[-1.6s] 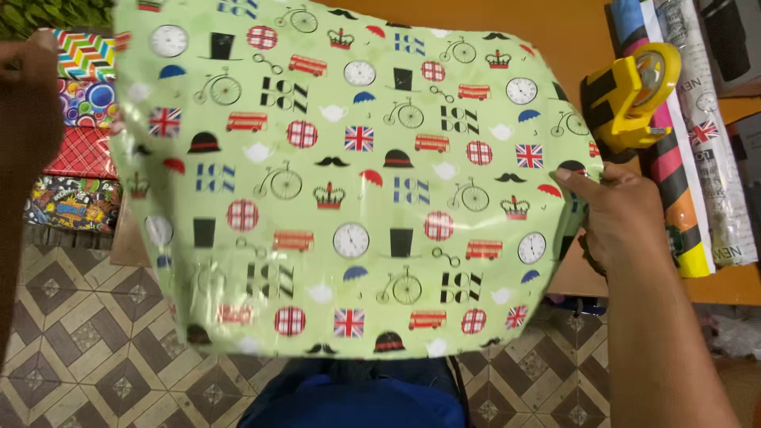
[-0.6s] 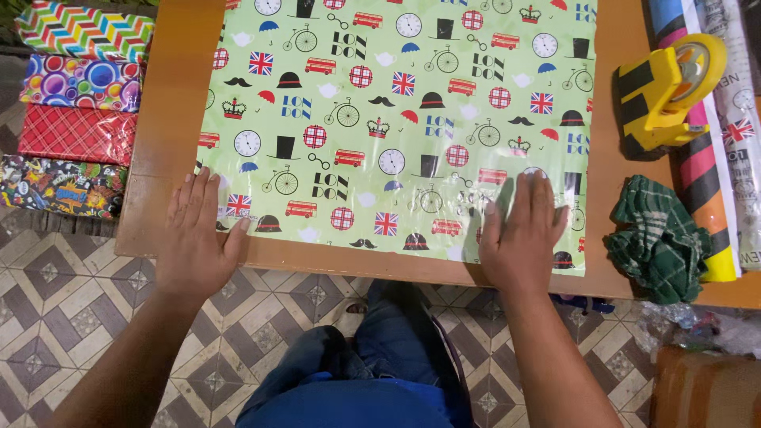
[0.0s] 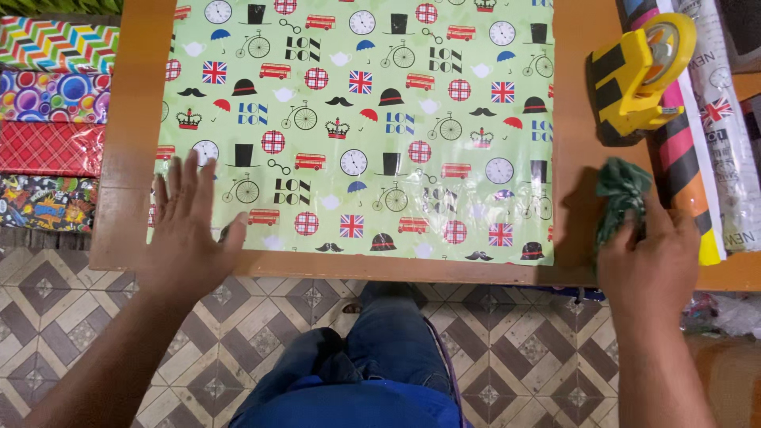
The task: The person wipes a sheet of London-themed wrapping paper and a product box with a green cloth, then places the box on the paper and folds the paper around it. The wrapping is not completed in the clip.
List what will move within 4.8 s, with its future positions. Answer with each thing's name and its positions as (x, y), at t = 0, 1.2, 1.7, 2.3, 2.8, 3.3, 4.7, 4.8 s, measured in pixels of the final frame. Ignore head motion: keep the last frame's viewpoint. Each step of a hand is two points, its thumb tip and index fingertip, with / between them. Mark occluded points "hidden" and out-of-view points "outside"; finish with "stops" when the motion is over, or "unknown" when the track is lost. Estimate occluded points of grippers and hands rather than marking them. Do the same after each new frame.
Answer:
green plaid cloth: (624, 200) (534, 16) outside (435, 200) (445, 5) outside outside (318, 65)
left hand: (248, 217)/(206, 161) (330, 218)/(319, 167) (328, 218)/(316, 168) (331, 217)/(319, 167) (329, 217)/(319, 169) (328, 218)/(314, 168) (311, 216)/(303, 169) (313, 217)/(302, 172)
right hand: (622, 225)/(637, 204) (517, 62)/(536, 31) (544, 31)/outside (455, 241)/(425, 216) (471, 47)/(459, 15) (456, 41)/outside (393, 28)/(386, 2) (360, 121)/(338, 89)

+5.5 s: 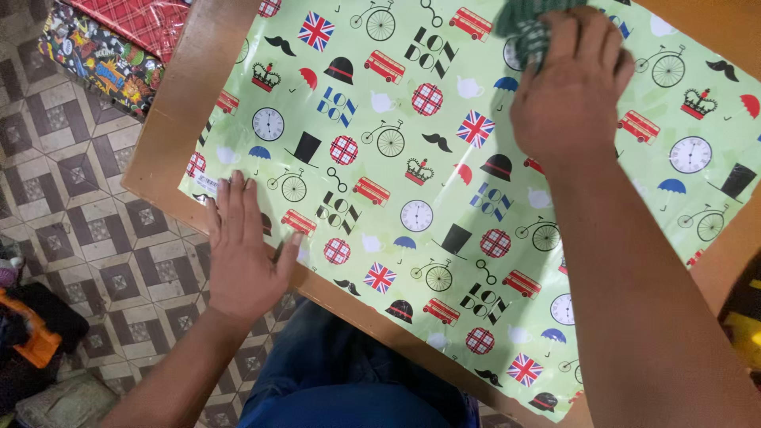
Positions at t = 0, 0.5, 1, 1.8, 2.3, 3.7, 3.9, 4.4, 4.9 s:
green plaid cloth: (537, 26) (369, 137) (471, 26) (246, 111) outside (396, 64) (328, 167) outside (463, 103)
left hand: (299, 235)/(248, 182) (285, 240)/(217, 193) (291, 243)/(219, 192) (292, 242)/(224, 189) (294, 241)/(227, 187) (291, 207)/(247, 141) (303, 211)/(264, 139) (308, 217)/(257, 148) (310, 219)/(259, 147)
right hand: (529, 78)/(550, 25) (405, 195)/(384, 149) (485, 90)/(491, 36) (287, 152)/(243, 114) (355, 50)/outside (403, 135)/(383, 75) (355, 226)/(328, 171) (597, 60)/(606, 10) (488, 158)/(483, 99)

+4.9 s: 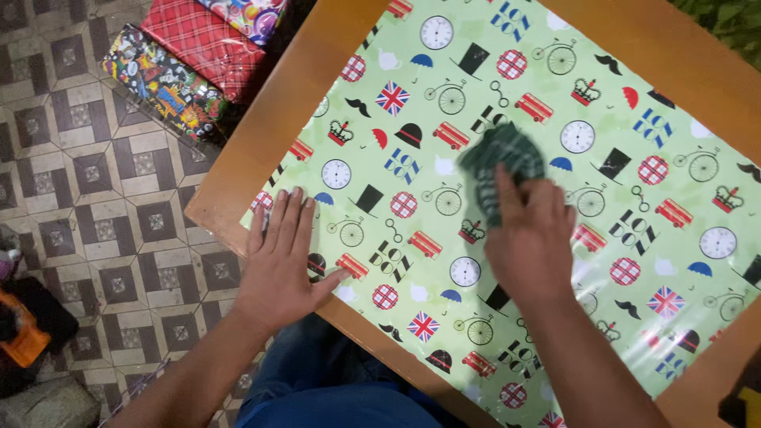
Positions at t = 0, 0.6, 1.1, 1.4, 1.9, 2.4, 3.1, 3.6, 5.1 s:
green plaid cloth: (502, 169) (463, 247) (667, 381) (459, 280) (623, 412) (405, 269) (338, 265) (285, 230) (464, 101)
left hand: (348, 270)/(307, 199) (342, 271)/(301, 201) (330, 271)/(286, 201) (329, 272)/(287, 197) (286, 243)/(274, 187) (256, 221)/(263, 178) (322, 295)/(312, 215) (304, 263)/(296, 193) (405, 106)/(411, 39)
right hand: (522, 223)/(522, 169) (466, 302)/(479, 249) (625, 386)/(678, 368) (440, 327)/(475, 285) (580, 416)/(640, 409) (388, 323)/(392, 271) (471, 340)/(548, 317) (466, 332)/(539, 310) (463, 95)/(510, 73)

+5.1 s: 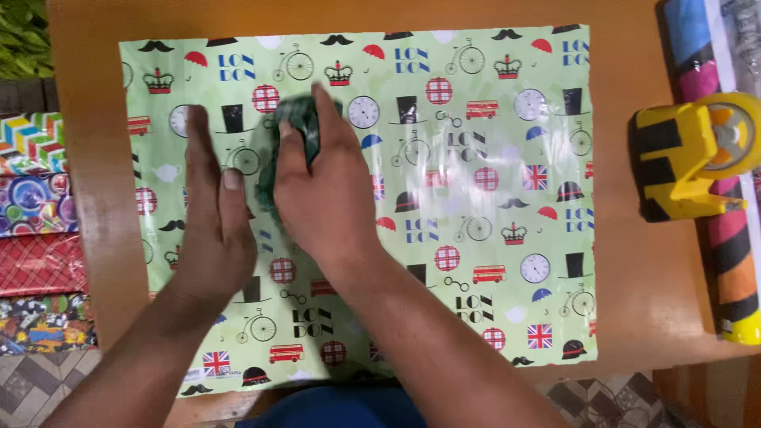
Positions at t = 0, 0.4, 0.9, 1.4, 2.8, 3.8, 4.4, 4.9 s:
green plaid cloth: (300, 143) (272, 94) (592, 64) (570, 53) (363, 199) (539, 202) (439, 58) (349, 17)
left hand: (252, 184)/(215, 127) (249, 210)/(204, 154) (250, 212)/(204, 154) (248, 210)/(206, 154) (188, 267)/(170, 216) (197, 305)/(165, 253) (221, 341)/(181, 291) (227, 342)/(186, 289)
right hand: (292, 141)/(319, 95) (247, 149)/(265, 84) (554, 77)/(589, 38) (510, 111)/(537, 59) (403, 248)/(388, 198) (505, 265)/(521, 217) (408, 125)/(410, 72) (359, 96)/(342, 33)

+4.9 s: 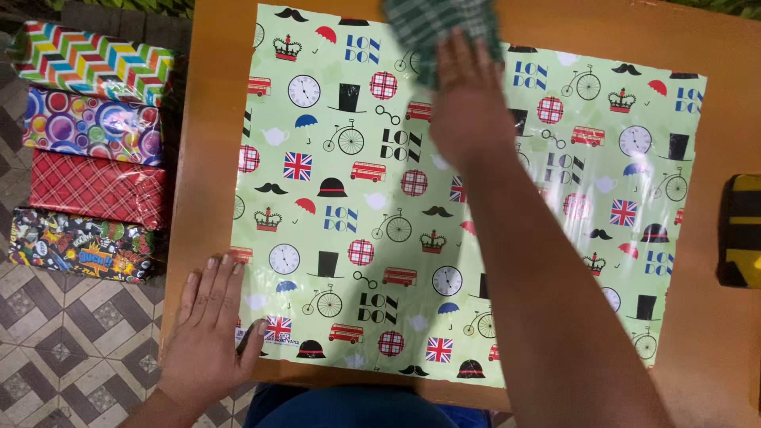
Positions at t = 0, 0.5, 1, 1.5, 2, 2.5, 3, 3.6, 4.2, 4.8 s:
London-themed wrapping paper sheet: (464, 208) (464, 208) (464, 208) (464, 208) (464, 208) (464, 208) (464, 208) (464, 208) (455, 202) (440, 206)
green plaid cloth: (442, 30) (252, 143) (314, 179) (324, 269) (294, 314) (439, 296) (713, 414) outside outside outside
left hand: (263, 322)/(234, 263) (265, 321)/(237, 264) (264, 319)/(234, 260) (314, 307)/(303, 261) (256, 323)/(254, 297) (290, 304)/(266, 253) (287, 302)/(262, 250) (274, 302)/(239, 251) (252, 347)/(230, 287) (192, 335)/(203, 301)
right hand: (433, 106)/(431, 44) (316, 186)/(270, 149) (329, 248)/(315, 196) (428, 279)/(444, 228) (331, 338)/(361, 267) (364, 322)/(378, 251) (576, 374)/(627, 333) (687, 367)/(754, 352) (570, 374)/(574, 339) (571, 383)/(563, 361)

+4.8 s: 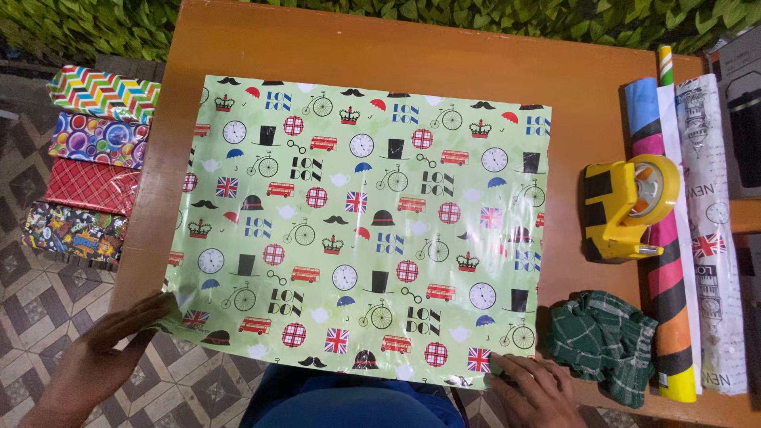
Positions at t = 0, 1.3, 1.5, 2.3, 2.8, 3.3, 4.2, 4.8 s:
London-themed wrapping paper sheet: (363, 226) (363, 258) (382, 246) (383, 157) (400, 142) stops
left hand: (153, 333)/(164, 304) (145, 211)/(99, 166) (240, 287)/(200, 242) (282, 284)/(247, 241) (291, 282)/(257, 242) (293, 278)/(256, 238) (311, 249)/(276, 202) outside
right hand: (498, 397)/(491, 374) (536, 229)/(564, 212) (534, 215)/(569, 200) (425, 297)/(465, 257) (424, 299)/(461, 257) (426, 296)/(464, 256) (592, 405)/(628, 389) outside

